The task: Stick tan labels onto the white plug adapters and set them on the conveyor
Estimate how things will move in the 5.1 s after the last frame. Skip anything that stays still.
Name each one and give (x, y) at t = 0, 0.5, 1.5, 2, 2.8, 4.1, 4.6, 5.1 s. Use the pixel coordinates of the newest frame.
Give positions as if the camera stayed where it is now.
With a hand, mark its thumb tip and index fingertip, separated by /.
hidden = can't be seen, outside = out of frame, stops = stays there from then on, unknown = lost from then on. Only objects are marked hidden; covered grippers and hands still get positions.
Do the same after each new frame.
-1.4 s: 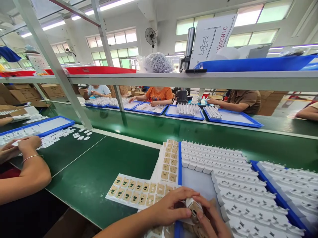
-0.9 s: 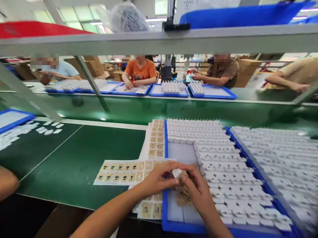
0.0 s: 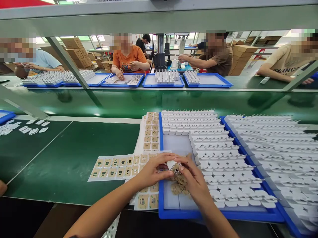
white plug adapter: (174, 167) (172, 172) (102, 138) (93, 136) (82, 139) hidden hidden hidden
strip sheet of tan labels: (126, 168) (126, 168) (135, 167) (135, 165) (132, 168) (142, 174) (133, 170) (133, 170)
left hand: (174, 175)/(178, 158) (174, 178)/(175, 166) (110, 138)/(108, 130) (97, 139)/(102, 131) (151, 154)/(154, 145) (164, 162)/(163, 164) (199, 193)/(207, 182) (219, 209)/(216, 191)
right hand: (180, 165)/(174, 161) (179, 167)/(175, 167) (172, 166)/(168, 157) (171, 168)/(166, 159) (173, 169)/(167, 167) (177, 171)/(173, 170) outside outside

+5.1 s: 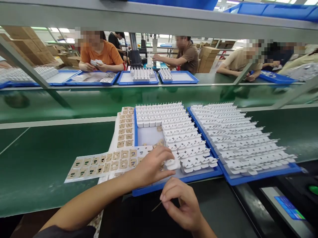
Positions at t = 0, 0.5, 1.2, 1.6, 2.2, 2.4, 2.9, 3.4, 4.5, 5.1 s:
white plug adapter: (172, 163) (139, 143) (134, 145) (135, 145) (135, 146) (135, 146) (132, 144) (133, 146) (133, 148) (104, 125)
tan label: (157, 206) (144, 154) (145, 150) (145, 150) (144, 150) (144, 150) (141, 148) (142, 152) (142, 153) hidden
left hand: (175, 173)/(174, 161) (142, 153)/(145, 141) (144, 156)/(145, 141) (144, 157)/(146, 142) (144, 156)/(146, 143) (144, 156)/(146, 144) (142, 154)/(139, 143) (143, 155)/(141, 146) (144, 159)/(143, 146) (111, 132)/(103, 122)
right hand: (164, 201)/(162, 203) (149, 148)/(149, 149) (151, 145)/(151, 145) (150, 145)/(150, 145) (148, 146)/(149, 146) (147, 147)/(148, 146) (142, 151)/(142, 143) (142, 150)/(143, 147) (147, 148)/(144, 146) (151, 141)/(147, 136)

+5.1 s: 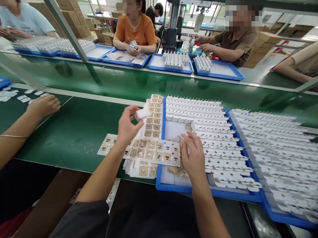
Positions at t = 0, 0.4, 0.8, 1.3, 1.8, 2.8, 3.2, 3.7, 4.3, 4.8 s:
white plug adapter: (143, 114) (117, 117) (93, 119) hidden hidden hidden hidden hidden hidden hidden
white plug adapter: hidden hidden hidden hidden hidden hidden hidden hidden (181, 167) (171, 177)
strip sheet of tan labels: (141, 149) (140, 153) (135, 152) (136, 153) (136, 154) (135, 154) (136, 154) (145, 158) stops
tan label: hidden hidden hidden hidden hidden hidden hidden (178, 206) (190, 199) (177, 203)
right hand: (184, 142)/(180, 134) (174, 147)/(169, 140) (164, 161)/(160, 154) (165, 160)/(159, 155) (164, 159)/(160, 154) (165, 157)/(161, 156) (169, 159)/(165, 161) (184, 202)/(184, 206) (198, 199)/(198, 202) (181, 192)/(182, 194)

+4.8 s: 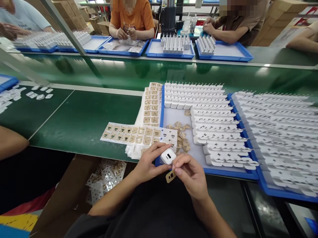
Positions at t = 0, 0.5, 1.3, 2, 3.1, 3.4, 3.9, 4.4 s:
white plug adapter: (168, 156) (167, 158) (166, 156) (168, 154) (169, 154) (168, 155) (118, 114) (93, 110)
tan label: (171, 176) (173, 159) (171, 158) (172, 157) (173, 161) (171, 159) hidden hidden
left hand: (171, 166)/(172, 145) (170, 164)/(174, 149) (168, 163)/(174, 148) (171, 162)/(171, 149) (172, 162)/(174, 155) (172, 164)/(172, 152) (120, 121)/(110, 114) (98, 112)/(89, 114)
right hand: (176, 167)/(176, 168) (180, 153)/(179, 152) (176, 154)/(177, 152) (172, 157)/(173, 149) (177, 155)/(175, 155) (176, 153)/(174, 151) (189, 145)/(186, 140) (168, 136)/(165, 129)

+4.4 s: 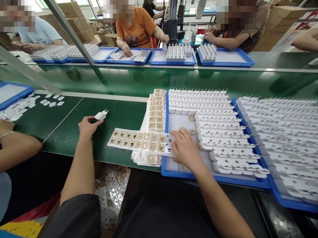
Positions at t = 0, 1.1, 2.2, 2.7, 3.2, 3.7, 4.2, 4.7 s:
white plug adapter: hidden hidden hidden hidden hidden (186, 154) (179, 159) (181, 163)
strip sheet of tan labels: (143, 141) (145, 149) (152, 145) stops
tan label: hidden hidden (185, 142) (184, 155) (190, 168) (188, 171) (184, 176) (186, 166)
left hand: (105, 118)/(97, 120) (167, 141)/(170, 132) (175, 144)/(177, 137) (181, 158)/(187, 152) (209, 148)/(209, 145) (182, 152)/(180, 137) (180, 168)/(179, 153) (183, 172)/(184, 156)
right hand: (174, 142)/(170, 135) (172, 144)/(168, 145) (188, 144)/(191, 136) (190, 153)/(188, 151) (198, 170)/(197, 171) (193, 177)/(194, 178) (189, 169)/(189, 170) (192, 160)/(193, 161)

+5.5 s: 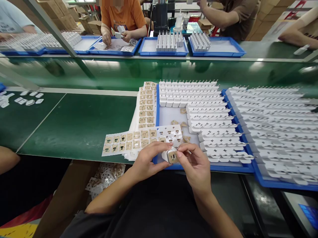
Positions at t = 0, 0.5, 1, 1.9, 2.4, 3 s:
left hand: (171, 163)/(172, 148) (170, 162)/(172, 148) (170, 160)/(167, 150) (168, 157)/(170, 154) stops
right hand: (178, 152)/(178, 151) (175, 151)/(176, 151) (173, 155)/(170, 145) (172, 151)/(170, 149) (168, 153)/(169, 150) (166, 155)/(168, 144)

